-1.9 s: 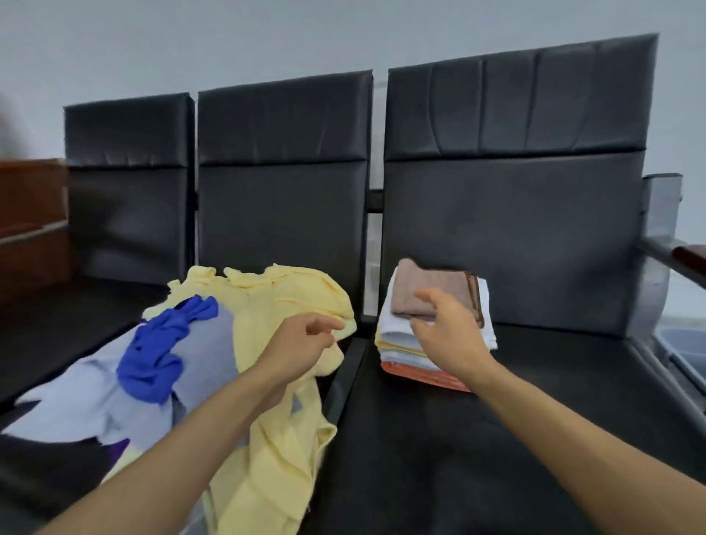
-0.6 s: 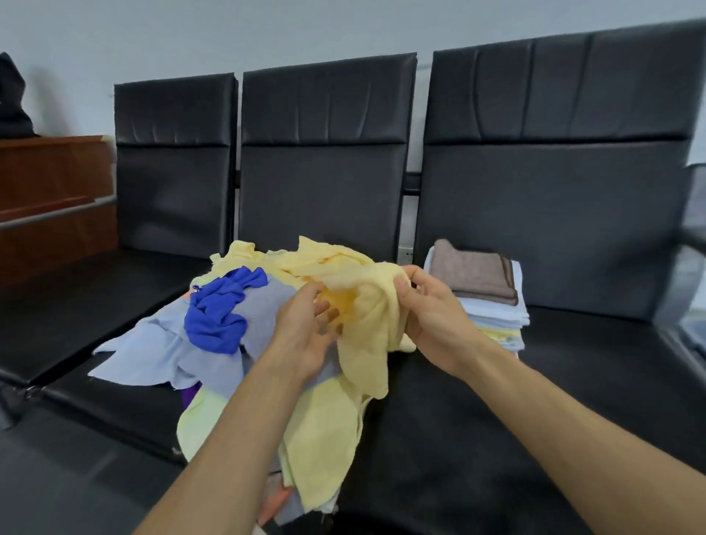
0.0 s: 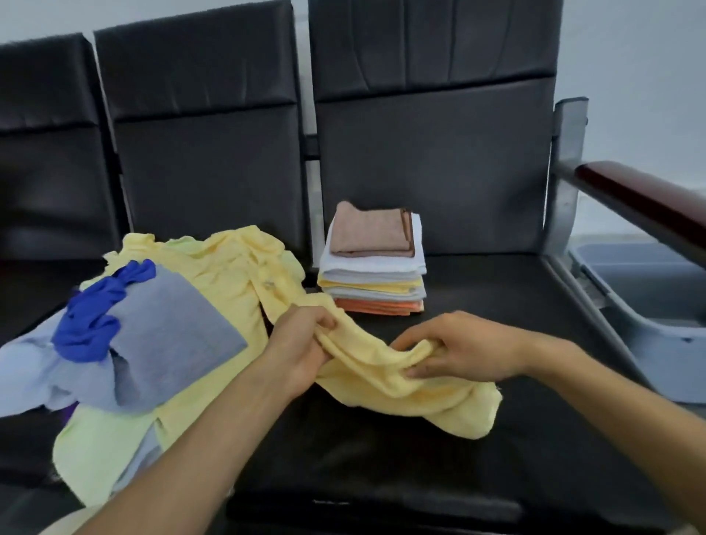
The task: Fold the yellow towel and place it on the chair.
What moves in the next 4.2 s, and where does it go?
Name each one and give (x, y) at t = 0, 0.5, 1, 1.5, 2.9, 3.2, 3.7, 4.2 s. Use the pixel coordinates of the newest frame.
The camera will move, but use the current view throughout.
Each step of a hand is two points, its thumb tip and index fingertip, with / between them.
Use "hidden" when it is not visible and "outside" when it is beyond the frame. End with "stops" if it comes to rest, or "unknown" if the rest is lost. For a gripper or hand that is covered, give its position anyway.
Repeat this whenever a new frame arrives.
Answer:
yellow towel: (375, 370) (402, 406) (414, 410) (431, 452) (409, 374) (391, 301) (403, 270) (462, 344)
left hand: (334, 327)/(334, 304) (390, 347)/(365, 351) (361, 372)/(355, 371) (342, 379)/(361, 369) (278, 264)/(292, 260) (232, 159)/(261, 157) (199, 26)/(223, 77) (239, 122)/(230, 129)
right hand: (400, 374)/(383, 353) (418, 369)/(425, 370) (431, 377)/(464, 391) (403, 374)/(409, 368) (506, 274)/(506, 226) (540, 173)/(539, 135) outside outside/(630, 20)

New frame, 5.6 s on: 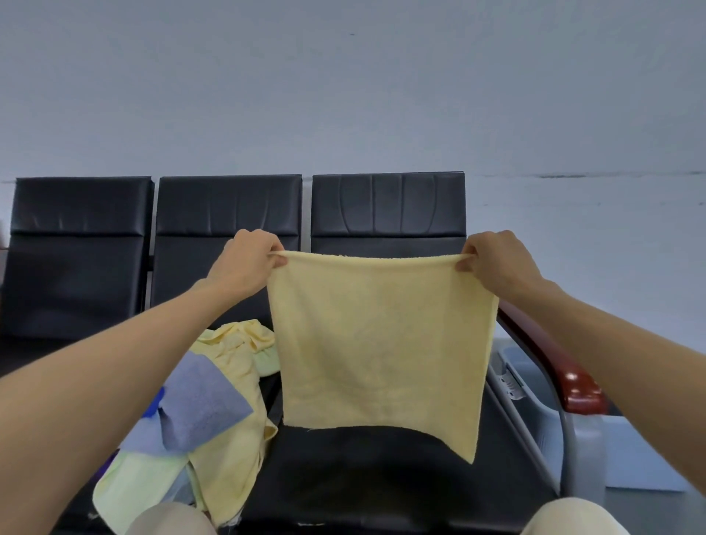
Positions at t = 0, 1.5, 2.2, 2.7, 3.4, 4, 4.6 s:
yellow towel: (381, 344) (366, 422) (364, 431) (364, 434) (385, 441) (433, 453) (409, 441)
left hand: (284, 252)/(282, 251) (295, 409)/(295, 408) (299, 441)/(289, 456) (300, 436)/(275, 422) (343, 384)/(346, 387) (441, 413)/(442, 411) (366, 415)/(381, 415)
right hand: (461, 259)/(465, 260) (441, 384)/(441, 391) (448, 440)/(447, 441) (435, 440)/(449, 433) (439, 427)/(449, 441) (446, 425)/(454, 431) (430, 413)/(441, 419)

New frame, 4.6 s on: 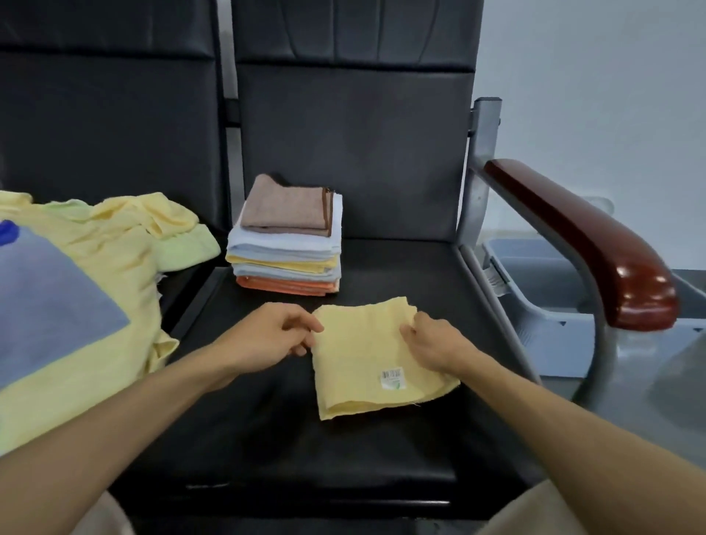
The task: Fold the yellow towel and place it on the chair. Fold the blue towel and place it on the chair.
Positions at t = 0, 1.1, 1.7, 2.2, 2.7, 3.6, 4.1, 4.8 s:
yellow towel: (370, 359) (318, 275) (295, 190) (289, 205) stops
royal blue towel: (7, 232) (7, 232) (7, 232) (7, 232) (7, 232) outside outside (102, 275)
left hand: (307, 328)/(329, 328) (272, 262)/(268, 239) (258, 171)/(268, 145) (254, 200)/(250, 183) (112, 258)/(132, 240) outside (27, 226)/(48, 227) (263, 281)/(292, 287)
right hand: (402, 321)/(415, 327) (372, 253)/(362, 232) (333, 178)/(327, 165) (323, 202)/(326, 191) (241, 218)/(241, 209) (28, 281)/(54, 264) (70, 191)/(54, 226) (323, 267)/(320, 274)

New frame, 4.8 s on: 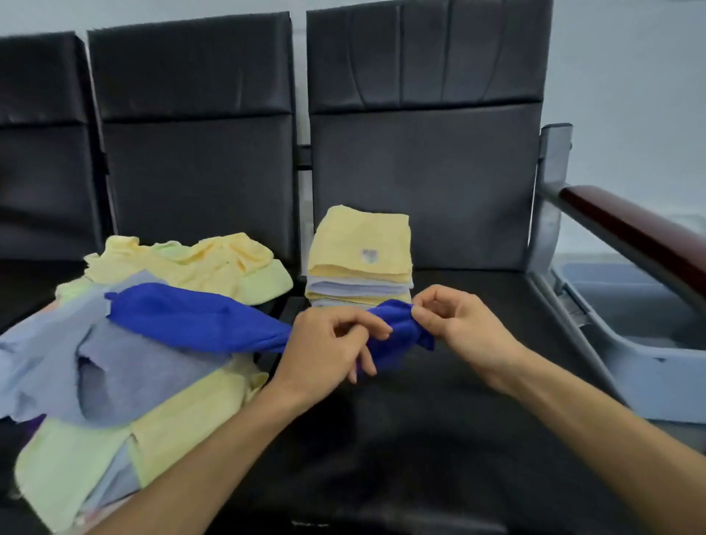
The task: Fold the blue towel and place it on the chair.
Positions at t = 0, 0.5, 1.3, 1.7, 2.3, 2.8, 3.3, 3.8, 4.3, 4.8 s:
royal blue towel: (243, 328) (406, 393) (410, 378) (405, 362) (384, 351) (383, 249) (399, 421) (398, 418) (404, 428) (400, 419)
left hand: (357, 324)/(386, 330) (431, 362)/(434, 352) (311, 378)/(321, 378) (285, 343)/(292, 353) (269, 295)/(273, 311) (241, 133)/(254, 155) (273, 371)/(262, 395) (286, 335)/(289, 346) (296, 366)/(295, 361) (295, 369)/(268, 364)
right hand: (410, 308)/(409, 316) (450, 317)/(445, 322) (495, 302)/(481, 304) (515, 281)/(515, 306) (513, 293)/(502, 297) (577, 163)/(563, 170) (555, 381)/(552, 399) (525, 372)/(511, 378) (489, 377)/(496, 385) (482, 382)/(496, 371)

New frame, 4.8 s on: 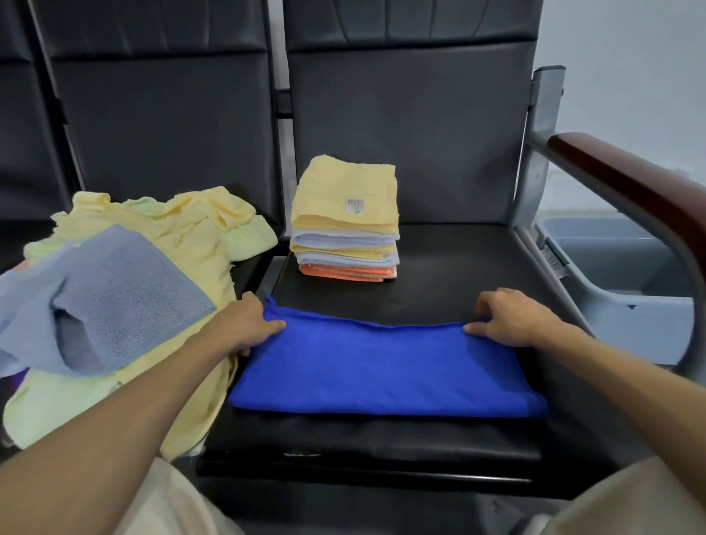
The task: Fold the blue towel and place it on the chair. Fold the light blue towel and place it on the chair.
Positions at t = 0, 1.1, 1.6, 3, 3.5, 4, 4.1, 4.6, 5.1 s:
royal blue towel: (386, 367) (437, 359) (443, 369) (414, 315) (373, 72) (348, 185) stops
light grey-blue towel: (116, 300) (116, 300) (116, 300) (116, 300) (116, 300) (116, 300) (116, 300) (116, 300) (50, 270)
left hand: (283, 320)/(255, 316) (420, 278)/(427, 289) (500, 325)/(492, 318) (371, 283)/(377, 279) (321, 60)/(338, 34) (307, 197)/(311, 181) (302, 193)/(305, 176) (243, 236)/(258, 224) (95, 299)/(115, 280)
right hand: (465, 328)/(478, 317) (494, 354)/(498, 346) (508, 338)/(500, 341) (452, 287)/(442, 292) (421, 53)/(404, 35) (384, 200)/(376, 190) (381, 197)/(375, 189) (358, 217)/(353, 202) (147, 308)/(170, 281)

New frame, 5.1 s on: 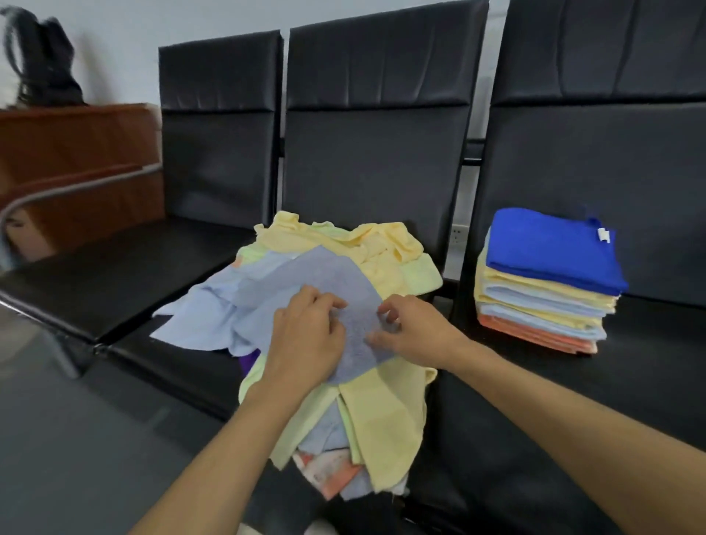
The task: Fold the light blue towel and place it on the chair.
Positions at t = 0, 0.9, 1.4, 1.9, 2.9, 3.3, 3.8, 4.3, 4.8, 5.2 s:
light grey-blue towel: (331, 289) (379, 340) (606, 470) (619, 452) (673, 323) (683, 450) (658, 489) (644, 474) (644, 480) (595, 448)
left hand: (331, 315)/(344, 301) (486, 279)/(505, 247) (688, 413)/(668, 409) (637, 428)/(614, 412) (545, 255)/(553, 250) (544, 355)/(539, 368) (550, 379)/(531, 387) (527, 403)/(523, 392) (536, 409)/(501, 391) (497, 364)/(487, 365)
right hand: (364, 332)/(377, 309) (516, 306)/(525, 294) outside/(695, 381) outside outside outside outside outside outside outside

